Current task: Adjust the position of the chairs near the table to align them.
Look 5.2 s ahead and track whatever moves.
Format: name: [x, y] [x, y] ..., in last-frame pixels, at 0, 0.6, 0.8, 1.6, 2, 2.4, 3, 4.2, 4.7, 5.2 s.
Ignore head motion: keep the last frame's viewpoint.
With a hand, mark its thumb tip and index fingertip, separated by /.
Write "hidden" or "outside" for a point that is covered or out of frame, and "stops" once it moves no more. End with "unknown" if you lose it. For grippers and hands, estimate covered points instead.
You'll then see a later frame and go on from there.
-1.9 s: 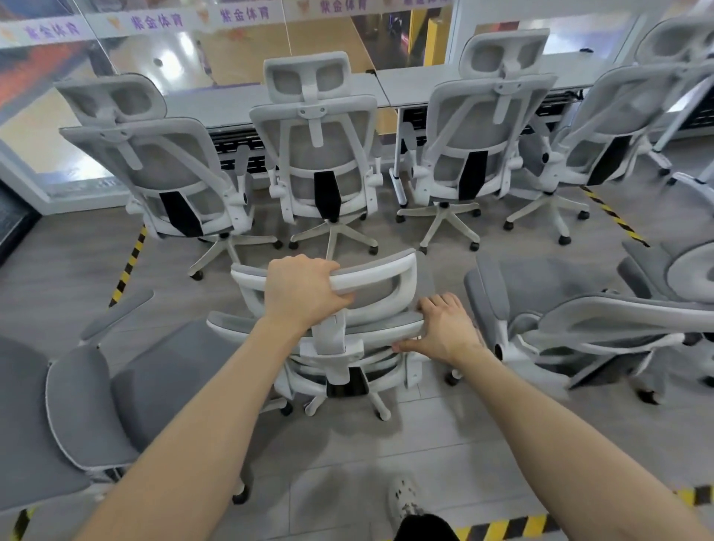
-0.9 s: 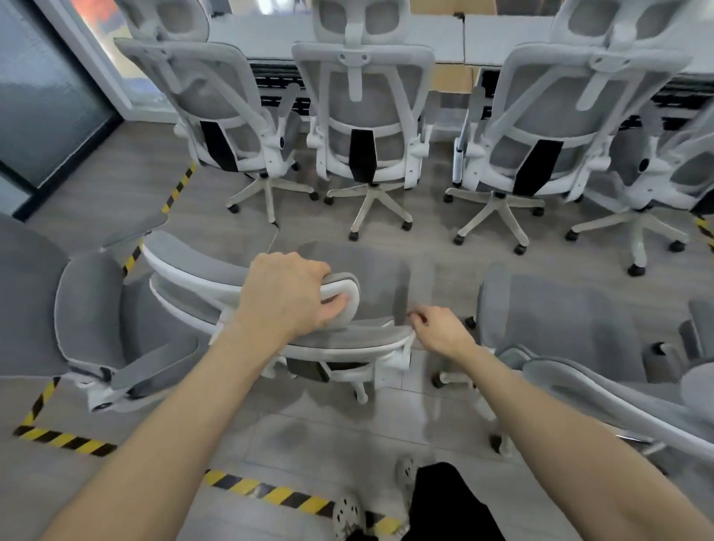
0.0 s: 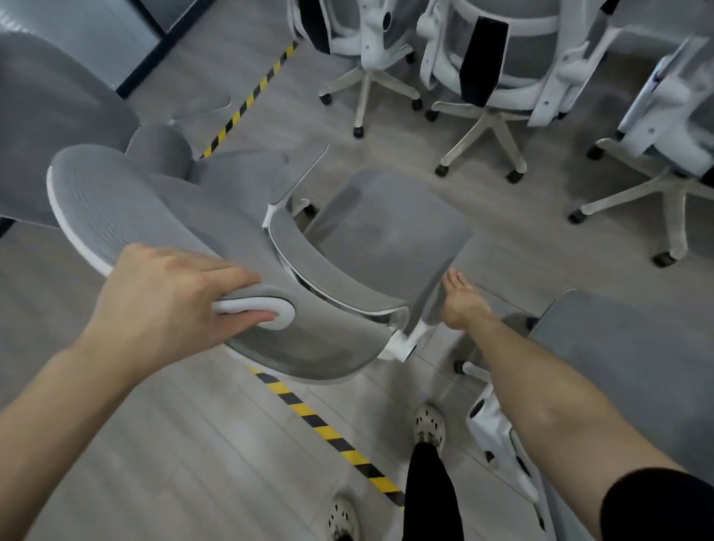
white and grey mesh office chair: [318, 273] [340, 275] [343, 274] [359, 274] [355, 273] [353, 273] [355, 249] stops
white and grey mesh office chair: [625, 402] [625, 402] [625, 402] [625, 402] [625, 402] [625, 402] [625, 402] outside outside [694, 456]
left hand: [264, 284]/[241, 283] [289, 309]/[260, 288] [237, 340]/[260, 267] [174, 317]/[196, 259] [166, 312]/[190, 261] [133, 326]/[181, 260] [248, 399]/[286, 339] [510, 378]/[547, 344] [494, 377]/[512, 354] [352, 406]/[377, 366]
right hand: [451, 305]/[453, 272] [404, 294]/[406, 300] [371, 309]/[369, 330] [256, 363]/[313, 354] [243, 363]/[303, 359] [238, 364]/[304, 353] [360, 457]/[374, 456] [577, 509]/[581, 501] [596, 522]/[601, 530] [416, 489]/[439, 462]

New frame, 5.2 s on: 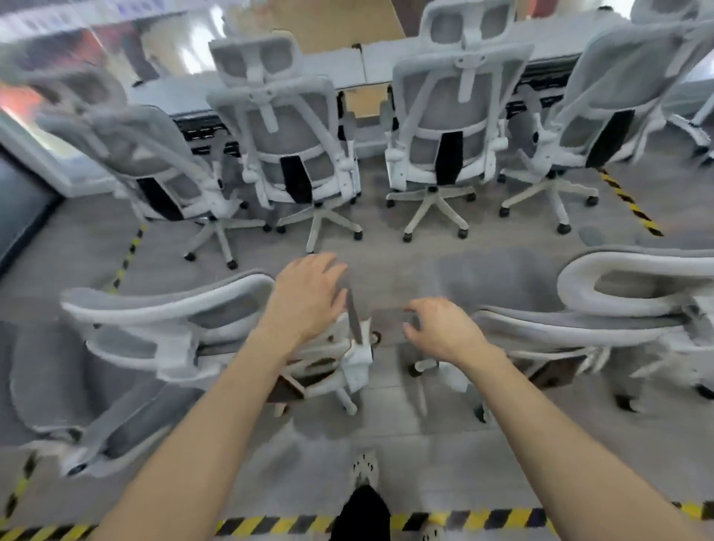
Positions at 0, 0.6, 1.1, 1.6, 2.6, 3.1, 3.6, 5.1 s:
white and grey mesh office chair: [234, 351] [256, 353] [290, 345] stops
white and grey mesh office chair: [50, 385] [50, 385] [50, 385] [50, 385] [14, 378] [31, 370] [69, 349] [75, 359]
left hand: [344, 290]/[343, 266] [134, 316]/[146, 291] outside/[10, 362] outside outside outside outside outside
right hand: [404, 322]/[407, 311] [226, 376]/[237, 369] [82, 468]/[96, 469] outside outside outside outside outside/[5, 351]

